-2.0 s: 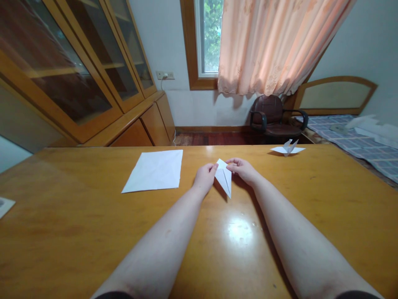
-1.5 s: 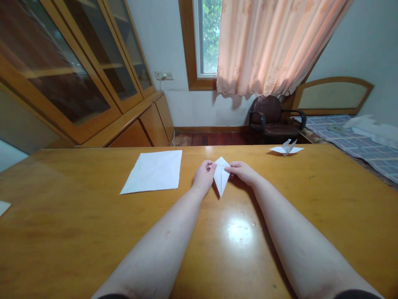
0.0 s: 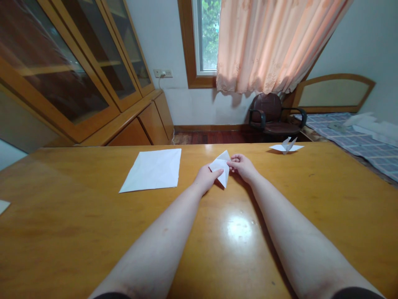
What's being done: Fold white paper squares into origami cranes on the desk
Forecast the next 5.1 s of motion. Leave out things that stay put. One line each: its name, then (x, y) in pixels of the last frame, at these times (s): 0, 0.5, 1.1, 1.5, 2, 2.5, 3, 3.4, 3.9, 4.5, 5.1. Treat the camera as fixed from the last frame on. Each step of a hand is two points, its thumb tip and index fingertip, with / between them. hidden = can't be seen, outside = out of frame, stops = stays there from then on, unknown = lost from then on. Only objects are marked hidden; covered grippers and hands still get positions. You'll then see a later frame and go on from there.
left hand: (223, 171)/(223, 167) (224, 172)/(225, 167) (216, 164)/(211, 156) (219, 171)/(214, 162) (217, 169)/(212, 168) (217, 162)/(224, 162) (219, 170)/(220, 163) (217, 168)/(215, 161) (217, 165)/(215, 158) (216, 165)/(214, 158) (220, 167)/(217, 158)
right hand: (226, 162)/(232, 159) (223, 166)/(227, 163) (228, 164)/(230, 167) (228, 165)/(223, 164) (228, 168)/(225, 170) (228, 161)/(221, 160) (226, 163)/(223, 157) (228, 160)/(230, 164) (225, 167)/(225, 165) (225, 165)/(222, 168) (226, 166)/(222, 168)

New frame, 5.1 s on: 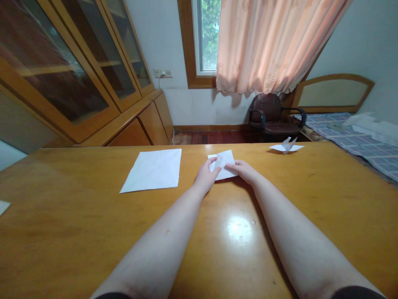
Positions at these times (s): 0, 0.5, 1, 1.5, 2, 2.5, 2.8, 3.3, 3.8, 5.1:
partly folded white origami paper: (223, 164) (222, 165) (221, 166) (221, 166) (221, 164) (222, 167) (224, 172) stops
left hand: (221, 168)/(218, 158) (215, 165)/(212, 154) (208, 160)/(208, 157) (217, 167)/(210, 155) (210, 161)/(212, 164) (211, 168)/(208, 159) (217, 175)/(221, 169) unknown
right hand: (226, 166)/(223, 168) (225, 167)/(223, 168) (225, 167)/(223, 168) (225, 170)/(222, 167) (225, 165)/(226, 165) (228, 164)/(230, 166) (228, 168)/(229, 162) (225, 170)/(219, 164) (227, 167)/(225, 160) (223, 171)/(223, 168)

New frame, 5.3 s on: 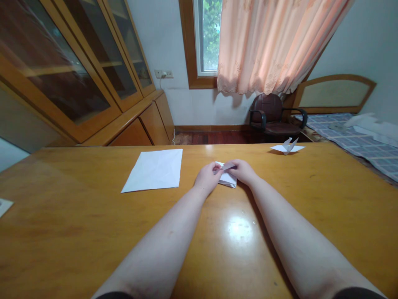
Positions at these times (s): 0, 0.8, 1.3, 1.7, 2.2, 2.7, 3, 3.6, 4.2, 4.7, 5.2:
partly folded white origami paper: (226, 174) (226, 176) (229, 178) (231, 176) (230, 173) (232, 174) (232, 174) (230, 171) (227, 169) (224, 167) (223, 167)
left hand: (222, 171)/(222, 169) (217, 172)/(220, 172) (225, 169)/(229, 170) (221, 176)/(230, 170) (219, 176)/(228, 171) (223, 176)/(231, 168) (222, 178)/(230, 171) (217, 175)/(225, 167) (215, 171)/(221, 166) (217, 174)/(219, 168) (218, 176)/(220, 169)
right hand: (228, 170)/(224, 168) (229, 167)/(227, 169) (229, 168)/(228, 167) (233, 166)/(230, 162) (235, 165)/(231, 163) (236, 163)/(233, 163) (234, 164)/(233, 162) (233, 165)/(232, 166) (227, 176)/(225, 169) (227, 173)/(224, 172) (222, 182)/(219, 173)

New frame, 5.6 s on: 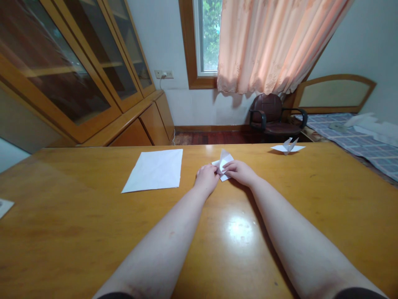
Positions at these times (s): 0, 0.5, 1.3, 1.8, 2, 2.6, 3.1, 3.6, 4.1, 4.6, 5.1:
partly folded white origami paper: (223, 166) (224, 165) (223, 164) (223, 166) (222, 166) (222, 167) (223, 167) (223, 170) (220, 171) (223, 175) (223, 176)
right hand: (226, 172)/(222, 174) (222, 179)/(220, 176) (221, 180)/(221, 176) (224, 169)/(226, 176) (223, 170)/(227, 177) (222, 173)/(225, 177) (225, 172)/(223, 171) (224, 173)/(222, 170) (224, 175)/(222, 173) (226, 172)/(230, 171) (222, 179)/(224, 166)

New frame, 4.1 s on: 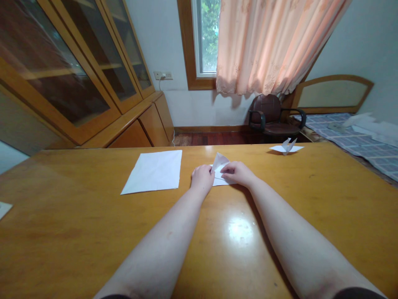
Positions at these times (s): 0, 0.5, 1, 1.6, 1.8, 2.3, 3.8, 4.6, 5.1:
partly folded white origami paper: (219, 172) (222, 176) (222, 176) (224, 179) (224, 178) (224, 179) (221, 181) stops
right hand: (223, 175)/(221, 174) (225, 173)/(229, 171) (222, 180)/(223, 167) (224, 174)/(223, 166) (227, 169)/(230, 172) (227, 170)/(231, 172) (223, 182)/(219, 176) (222, 182)/(222, 163) (227, 190)/(221, 166)

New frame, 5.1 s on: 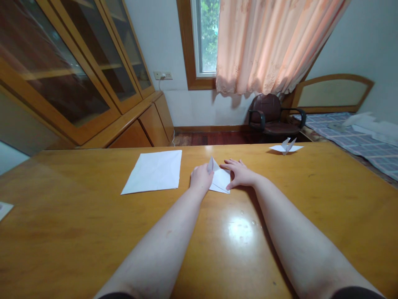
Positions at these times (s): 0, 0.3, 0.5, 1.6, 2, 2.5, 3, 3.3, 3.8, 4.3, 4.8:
partly folded white origami paper: (218, 178) (220, 180) (222, 183) (225, 192) (224, 194) (221, 195) (220, 196) (221, 197) (223, 195) (223, 192) (222, 186)
left hand: (212, 172)/(210, 169) (216, 173)/(214, 172) (220, 173)/(216, 174) (227, 181)/(224, 181) (228, 182)/(224, 182) (223, 172)/(222, 179) (224, 173)/(222, 180) (225, 174)/(222, 182) (223, 171)/(225, 177) (225, 175)/(225, 174) (220, 170)/(219, 169)
right hand: (227, 190)/(220, 166) (222, 175)/(221, 171) (221, 176)/(226, 178) (226, 166)/(227, 167) (228, 162)/(230, 167) (230, 160)/(230, 165) (228, 164)/(228, 166) (228, 164)/(231, 167) (223, 171)/(229, 173) (224, 170)/(229, 174) (221, 177)/(228, 177)

